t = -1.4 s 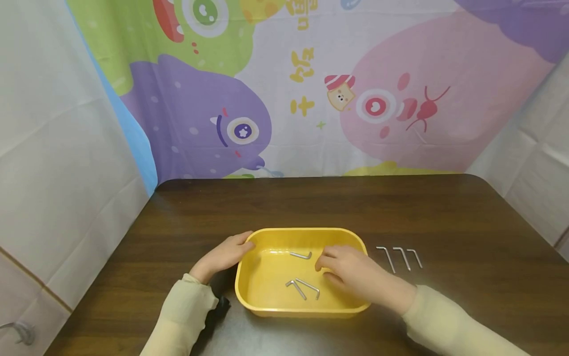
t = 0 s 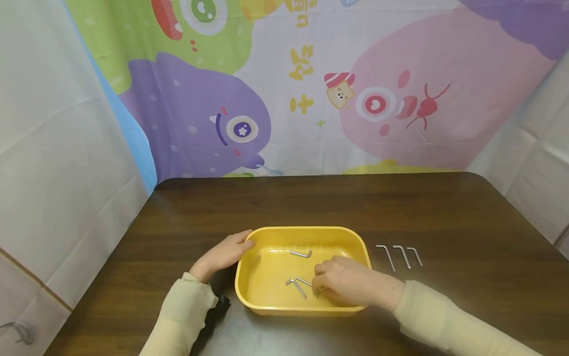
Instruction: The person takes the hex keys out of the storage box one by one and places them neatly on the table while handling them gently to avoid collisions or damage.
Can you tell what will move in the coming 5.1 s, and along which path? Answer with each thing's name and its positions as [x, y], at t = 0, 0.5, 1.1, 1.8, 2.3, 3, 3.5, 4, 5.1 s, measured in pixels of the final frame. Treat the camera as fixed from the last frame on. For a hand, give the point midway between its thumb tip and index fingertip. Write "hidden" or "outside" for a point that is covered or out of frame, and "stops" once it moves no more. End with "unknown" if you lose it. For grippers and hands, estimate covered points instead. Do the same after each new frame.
thin silver hex key: [306, 283] [307, 283] [311, 279] [315, 272] [325, 276] [334, 268] [343, 255] [363, 249] [394, 235]
right hand: [314, 288] [318, 285] [318, 284] [316, 266] [321, 260] [331, 253] [339, 242] [353, 232] [385, 231]

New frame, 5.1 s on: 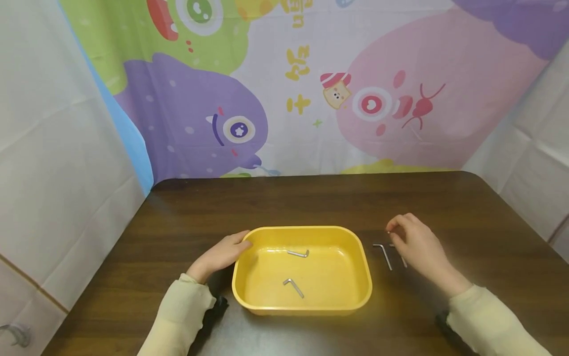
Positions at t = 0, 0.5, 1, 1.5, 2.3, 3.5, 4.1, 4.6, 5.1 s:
thin silver hex key: [390, 234] [399, 238] [411, 242] [423, 254] [427, 256] hidden hidden [426, 254] [426, 254]
right hand: [382, 230] [391, 233] [401, 237] [407, 241] [412, 242] [388, 231] [361, 225] [335, 230] [313, 244]

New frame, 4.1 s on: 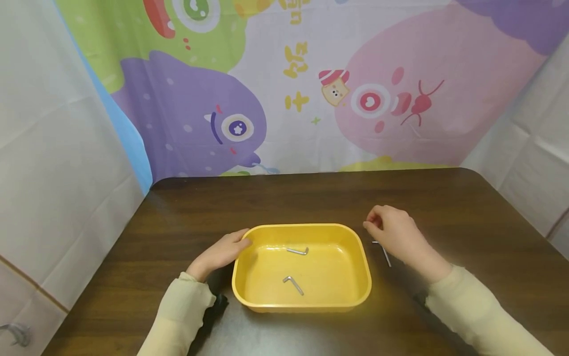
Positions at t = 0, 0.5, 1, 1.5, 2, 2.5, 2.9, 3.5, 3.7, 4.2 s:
short silver hex key: [299, 251] [299, 251] [299, 251] [299, 251] [297, 252] [297, 255] [301, 259] [305, 267] stops
right hand: [360, 222] [334, 228] [312, 242] [308, 248] [299, 258] [299, 256] [301, 260] [306, 261] [307, 260] [311, 258]

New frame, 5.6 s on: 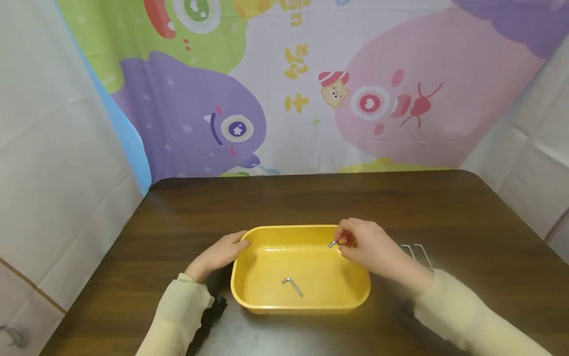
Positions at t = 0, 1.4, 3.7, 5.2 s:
short silver hex key: [335, 241] [400, 214] hidden [435, 251]
right hand: [336, 241] [391, 215] unknown

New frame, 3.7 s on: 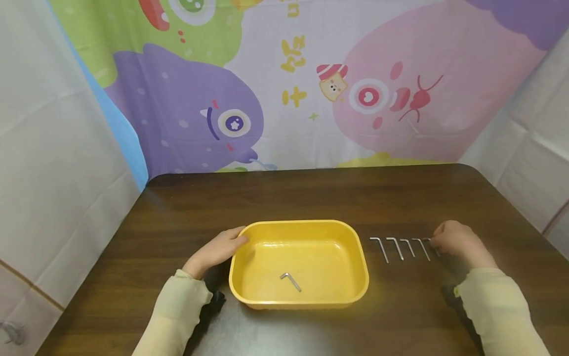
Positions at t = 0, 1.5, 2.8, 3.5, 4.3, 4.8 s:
thick silver hex key: [293, 280] [293, 280] [293, 280] [292, 279] [300, 280] [302, 274]

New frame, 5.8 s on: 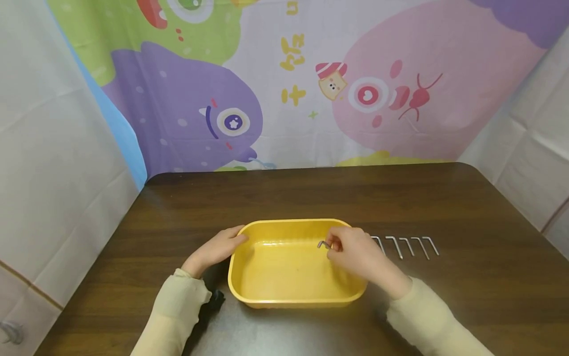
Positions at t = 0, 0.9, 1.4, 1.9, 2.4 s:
thick silver hex key: [326, 245] [366, 213] [396, 209] [416, 212] [431, 224]
right hand: [327, 246] [363, 217] [390, 213] [408, 214] [420, 223]

